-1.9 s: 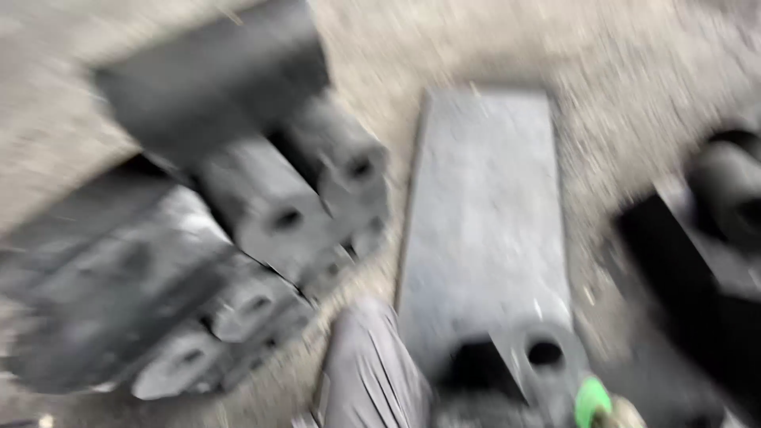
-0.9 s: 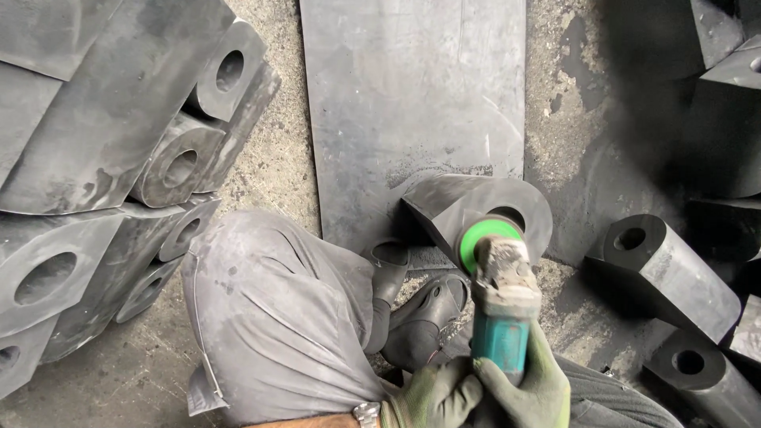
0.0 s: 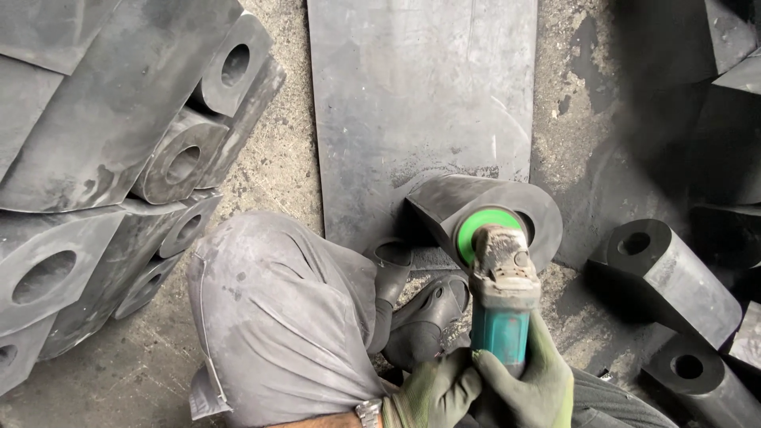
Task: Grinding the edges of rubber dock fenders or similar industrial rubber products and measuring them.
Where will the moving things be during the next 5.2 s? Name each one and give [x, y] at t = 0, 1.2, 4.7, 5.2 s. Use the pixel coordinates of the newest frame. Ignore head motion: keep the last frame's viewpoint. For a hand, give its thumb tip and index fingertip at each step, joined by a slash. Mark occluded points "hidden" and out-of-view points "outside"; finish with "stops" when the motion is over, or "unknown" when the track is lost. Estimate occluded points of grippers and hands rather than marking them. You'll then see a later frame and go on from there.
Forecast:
teal angle grinder with green disc: [502, 300] [519, 306] [521, 348] [525, 340]
right hand: [485, 362]/[525, 306] [497, 358]/[533, 301] [509, 406]/[547, 350] [511, 402]/[548, 345]

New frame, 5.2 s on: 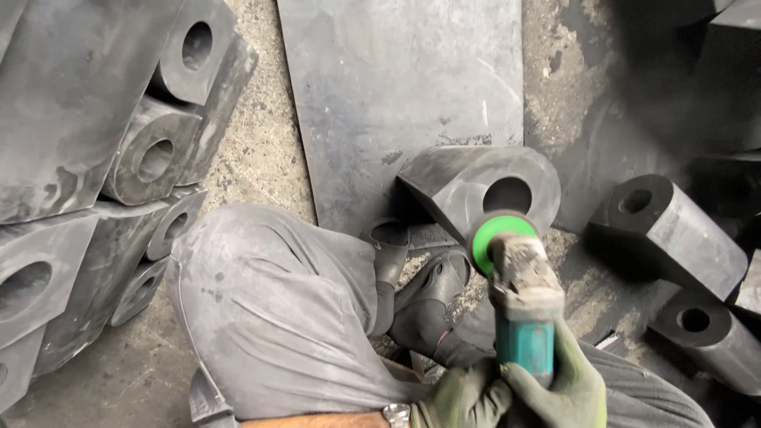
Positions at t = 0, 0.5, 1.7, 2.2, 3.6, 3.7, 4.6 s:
teal angle grinder with green disc: [523, 309] [528, 307] [524, 277] [523, 263] [523, 285] [527, 287] [545, 323]
right hand: [514, 371]/[546, 312] [515, 365]/[551, 306] [510, 336]/[541, 277] [512, 327]/[542, 265] [518, 342]/[548, 283] [518, 344]/[546, 285] [531, 377]/[561, 320]

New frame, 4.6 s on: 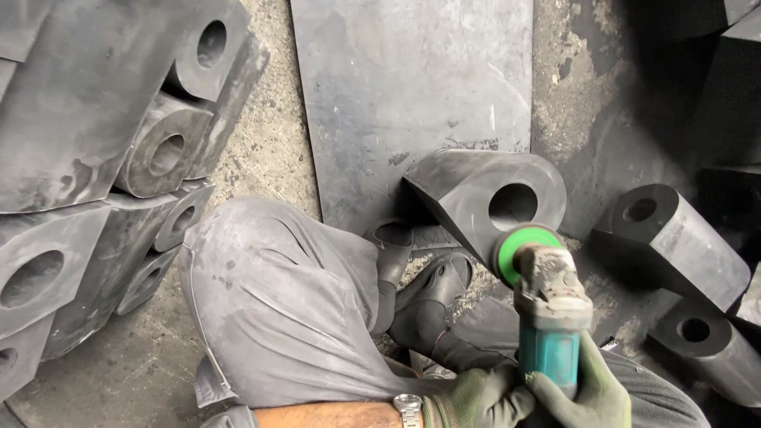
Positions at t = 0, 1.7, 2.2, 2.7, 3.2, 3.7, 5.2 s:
teal angle grinder with green disc: [549, 321] [549, 310] [544, 310] [556, 254] [555, 284] [557, 322] hidden
left hand: [512, 383]/[514, 386] [516, 381]/[513, 386] [500, 350]/[499, 348] [525, 326]/[520, 333] [526, 352]/[524, 346] [525, 388]/[522, 376] unknown
right hand: [534, 375]/[566, 318] [530, 365]/[564, 310] [527, 360]/[559, 303] [533, 310]/[565, 255] [534, 336]/[567, 279] [536, 376]/[574, 322] unknown

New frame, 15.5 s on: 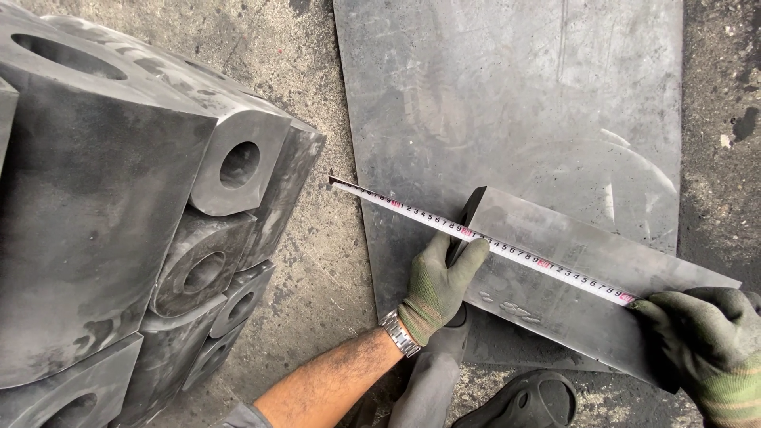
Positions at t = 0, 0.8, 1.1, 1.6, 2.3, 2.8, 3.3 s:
white tape measure: [545, 264] [542, 265] [549, 274] [594, 299] [618, 312] [614, 312] [579, 253]
left hand: [484, 246]/[472, 239] [479, 247]/[468, 239] [477, 251]/[470, 245] [454, 244]/[452, 241] [453, 241]/[446, 234] [451, 239]/[443, 233] [445, 264]/[443, 220]
right hand: [640, 311]/[659, 302] [640, 314]/[657, 301] [653, 323]/[676, 310] [693, 351]/[722, 336] [684, 353]/[712, 346] [680, 353]/[708, 348] [685, 346]/[686, 341]

